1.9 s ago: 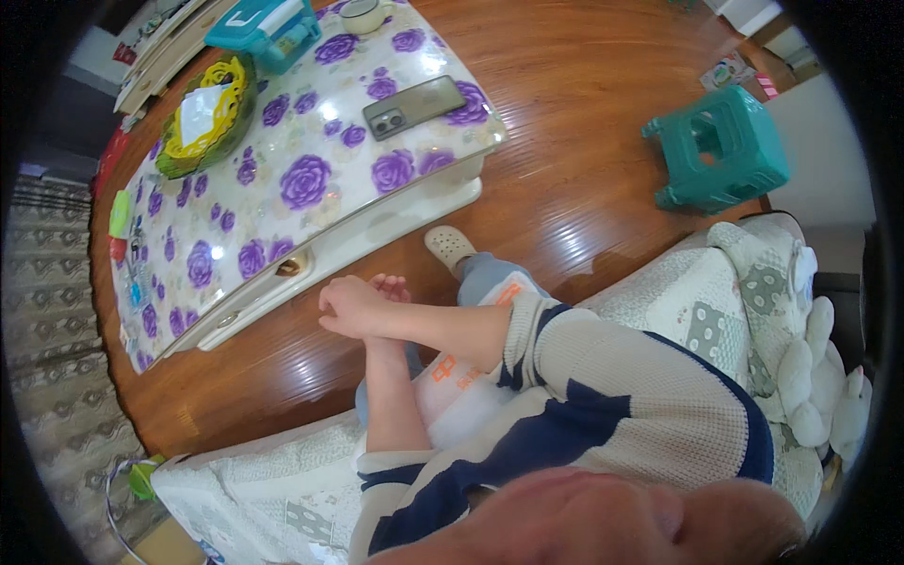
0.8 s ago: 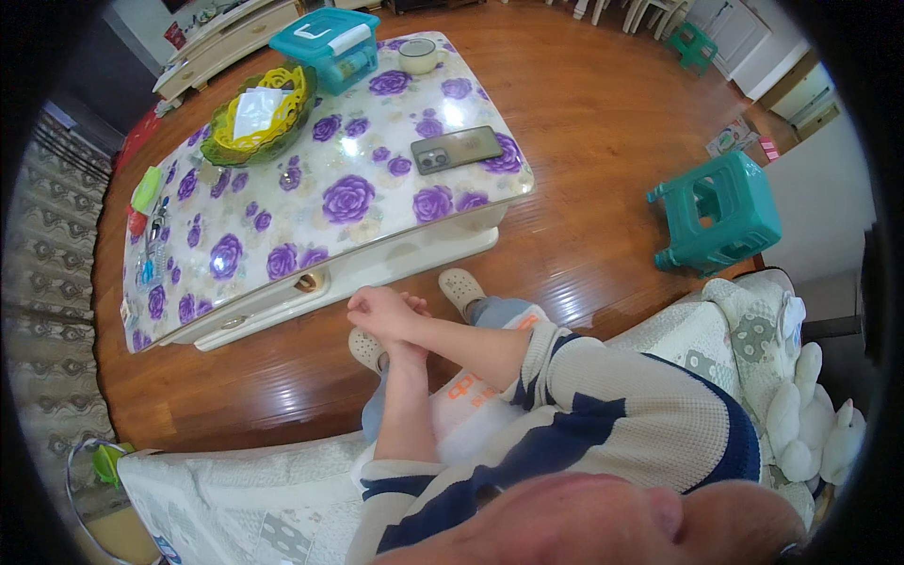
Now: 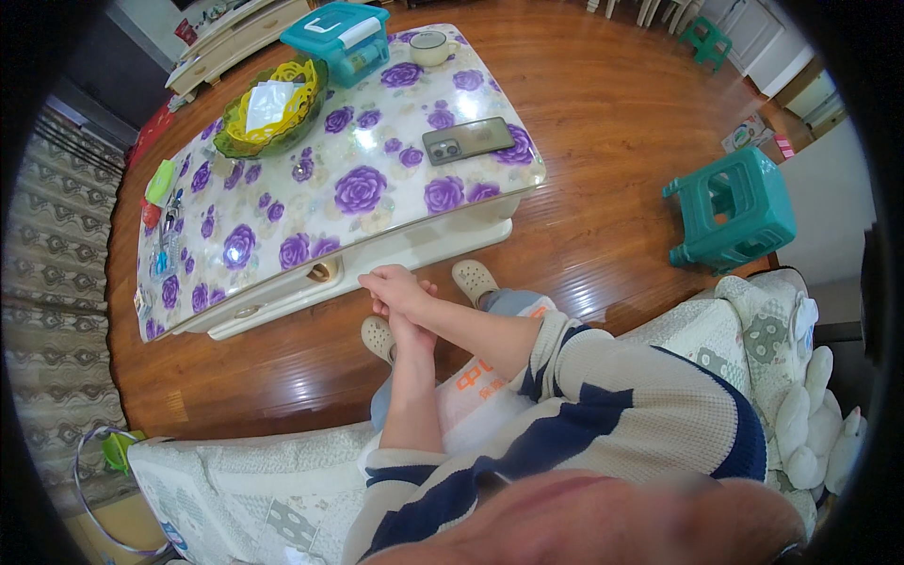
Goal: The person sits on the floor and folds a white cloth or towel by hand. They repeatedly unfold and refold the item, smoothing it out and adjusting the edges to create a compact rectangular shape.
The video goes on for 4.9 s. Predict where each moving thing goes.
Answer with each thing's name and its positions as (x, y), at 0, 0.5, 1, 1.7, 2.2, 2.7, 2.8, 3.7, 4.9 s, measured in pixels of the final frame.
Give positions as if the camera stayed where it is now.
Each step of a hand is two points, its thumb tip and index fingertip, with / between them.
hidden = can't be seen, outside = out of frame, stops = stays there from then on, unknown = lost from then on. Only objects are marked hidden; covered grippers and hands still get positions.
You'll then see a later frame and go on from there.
white towel with orange lettering: (477, 398) (477, 398) (477, 398) (477, 398) (477, 398) (477, 412) (483, 413) (495, 505) (399, 425)
left hand: (399, 283)/(398, 280) (398, 282)/(412, 279) (399, 282)/(414, 278) (408, 274)/(428, 273) (441, 317)/(436, 314) (400, 469)/(383, 463) (409, 471)/(392, 464) (566, 521)/(517, 494) (116, 513)/(102, 510)
right hand: (362, 276)/(372, 295) (363, 281)/(372, 298) (358, 279)/(372, 296) (390, 212)/(391, 223) (402, 298)/(402, 296) (545, 309)/(542, 290) (542, 311)/(546, 287) (496, 412)/(445, 304) (603, 89)/(594, 82)

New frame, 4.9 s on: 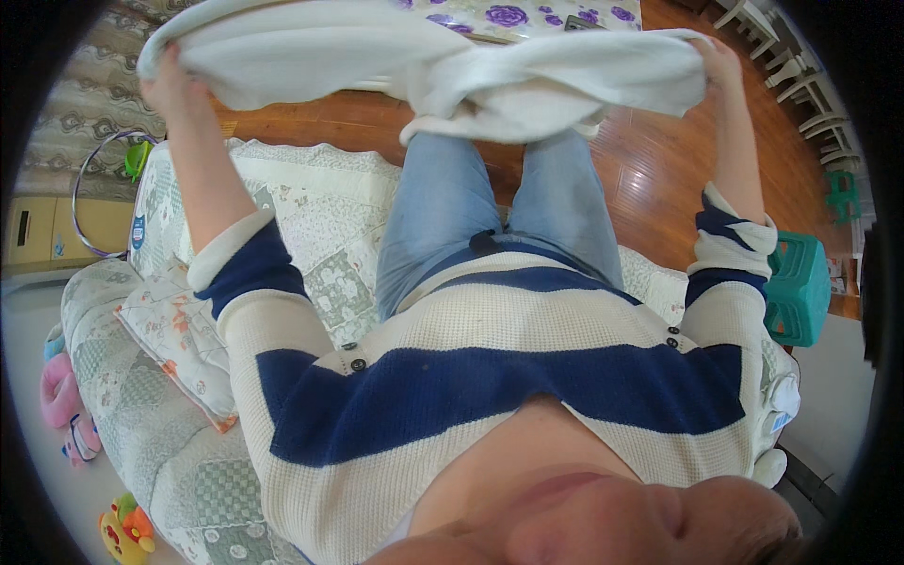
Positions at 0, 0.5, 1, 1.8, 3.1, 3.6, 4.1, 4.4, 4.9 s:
white towel with orange lettering: (445, 78) (474, 125) (488, 107) (490, 162) (511, 112) (446, 83) (400, 74) (471, 153) (475, 219)
left hand: (176, 42)/(162, 43) (146, 204)/(153, 216) (487, 182)/(485, 146) (464, 52)/(479, 54) (434, 127)/(427, 120) (174, 73)/(168, 74) (108, 75)/(111, 84) (278, 256)/(278, 251) (362, 304)/(370, 317)
right hand: (692, 38)/(691, 37) (770, 60)/(761, 57) (792, 70)/(781, 65) (690, 47)/(692, 29) unknown

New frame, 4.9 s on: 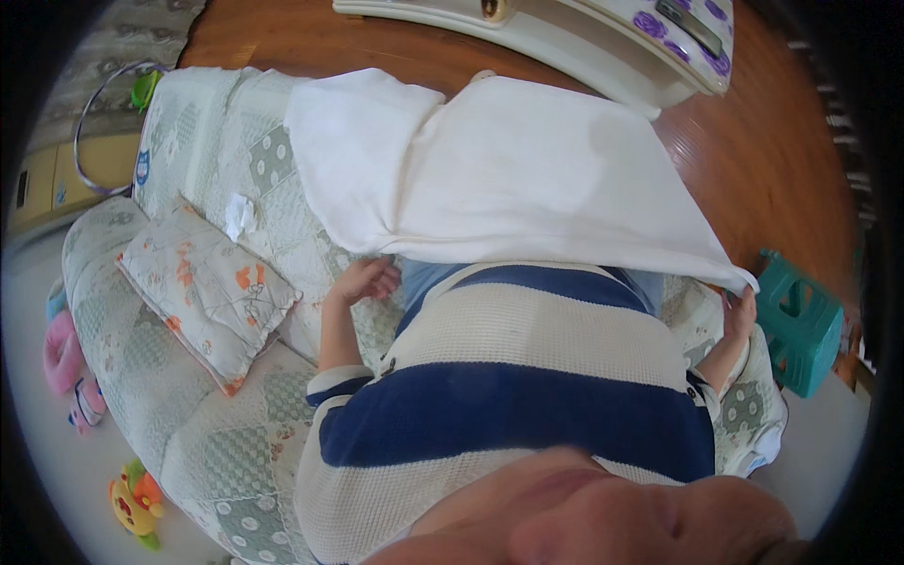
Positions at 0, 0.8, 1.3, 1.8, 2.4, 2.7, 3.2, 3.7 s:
white towel with orange lettering: (516, 177) (546, 168) (560, 169) (573, 176) (589, 182) (572, 187) (582, 203) (587, 197)
left hand: (384, 259)/(390, 273) (353, 114)/(340, 101) (548, 215)/(543, 200) (550, 157)/(541, 130) (559, 100)/(578, 92) (575, 118)/(590, 123) (635, 135)/(623, 90) (633, 113)/(638, 83)
right hand: (748, 285)/(741, 277) (737, 211)/(730, 200) (607, 182)/(611, 177) (661, 178)/(658, 160) (695, 151)/(689, 125) (604, 142)/(608, 96) (646, 87)/(640, 75) (665, 90)/(648, 60)

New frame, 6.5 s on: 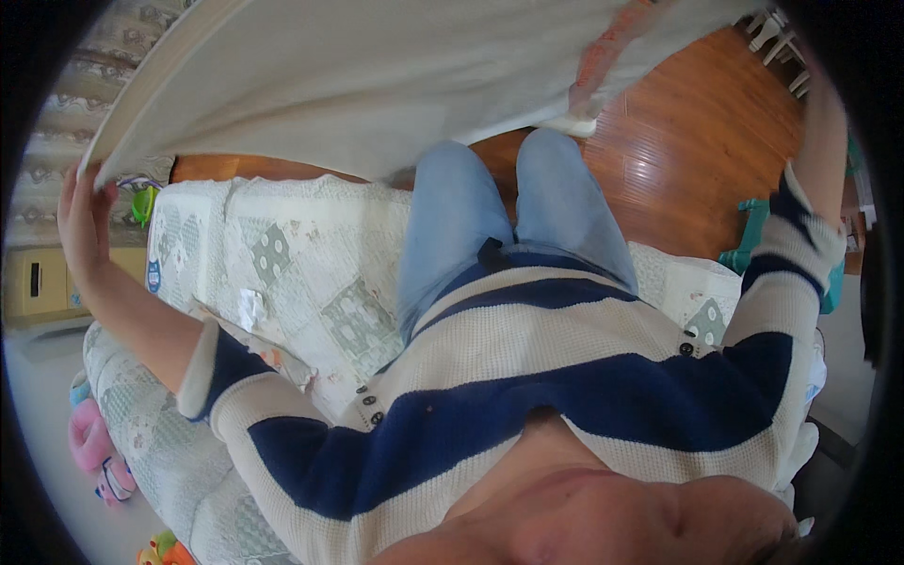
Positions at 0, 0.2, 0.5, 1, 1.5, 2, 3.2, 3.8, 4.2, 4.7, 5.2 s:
white towel with orange lettering: (410, 78) (490, 167) (488, 312) (496, 379) (499, 294) (531, 217) (552, 204) (586, 211) (585, 219) stops
left hand: (89, 170)/(92, 157) (156, 314)/(154, 305) (185, 436)/(179, 427) (198, 502)/(191, 496) (197, 286)/(196, 277) (530, 146)/(530, 111) (589, 248)/(597, 241) (627, 161)/(638, 148) (616, 162)/(624, 142) (611, 162)/(620, 144) (596, 174)/(620, 159)

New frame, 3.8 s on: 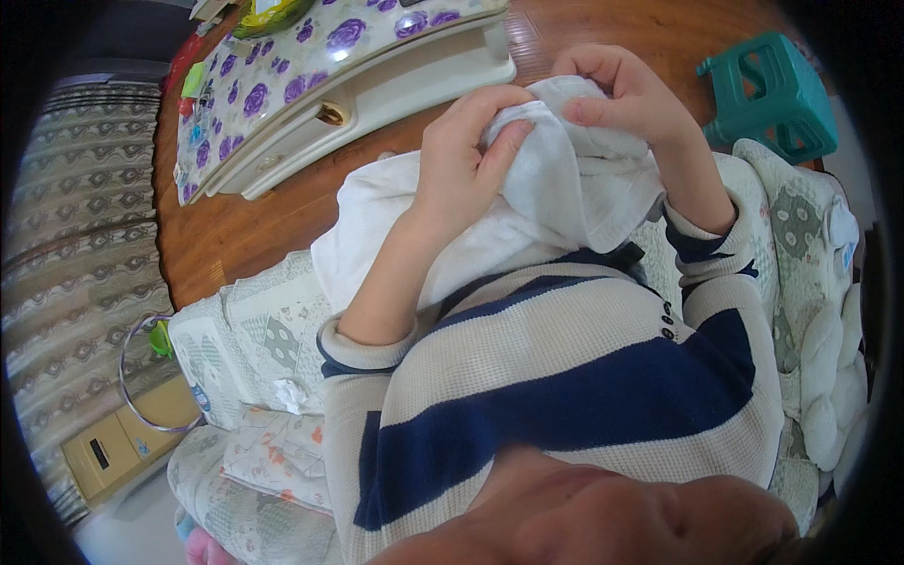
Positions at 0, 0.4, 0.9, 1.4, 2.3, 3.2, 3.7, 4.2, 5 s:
white towel with orange lettering: (501, 212) (503, 223) (507, 224) (510, 228) (495, 231) (468, 215) (481, 166) (349, 244) (425, 201)
left hand: (521, 125)/(527, 103) (508, 136)/(505, 107) (491, 151)/(489, 124) (492, 162)/(509, 132) (470, 152)/(477, 123) (483, 153)/(460, 122) (330, 297)/(321, 286) (256, 400)/(245, 383) (283, 226)/(298, 230)
right hand: (566, 118)/(557, 99) (547, 140)/(538, 118) (527, 87)/(505, 58) (531, 131)/(484, 84) (524, 137)/(501, 124) outside unknown

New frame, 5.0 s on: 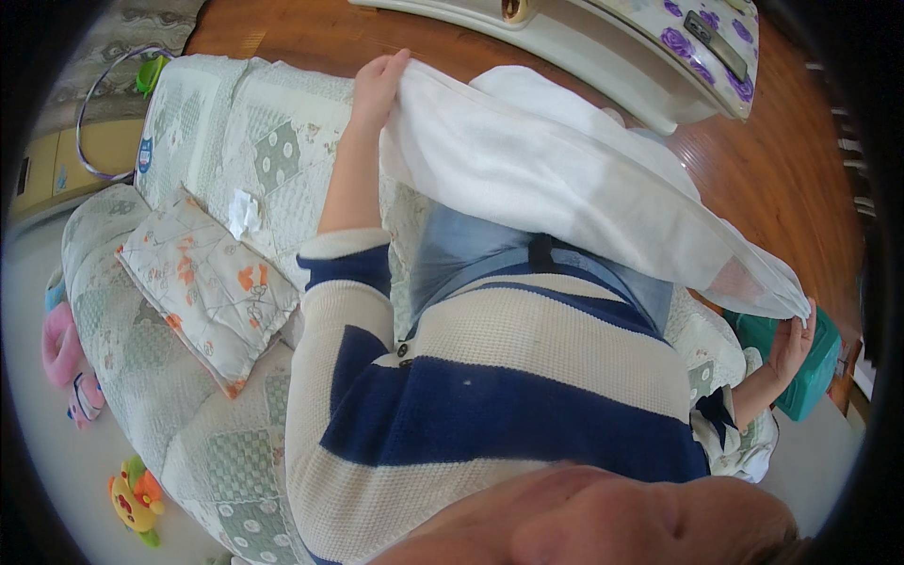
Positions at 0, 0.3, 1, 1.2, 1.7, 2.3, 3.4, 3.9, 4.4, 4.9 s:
white towel with orange lettering: (565, 169) (590, 182) (607, 171) (614, 104) (565, 169) (566, 164) (581, 37) (596, 58) (546, 181) (539, 179)
left hand: (402, 52)/(408, 69) (496, 81)/(493, 88) (433, 56)/(441, 32) (244, 23)/(238, 0) (375, 227)/(378, 206) (382, 223)/(400, 205) outside (178, 50)/(177, 39) (381, 283)/(381, 274) (396, 243)/(406, 243)
right hand: (796, 320)/(803, 298) (784, 337)/(793, 317) (825, 278)/(833, 260) unknown

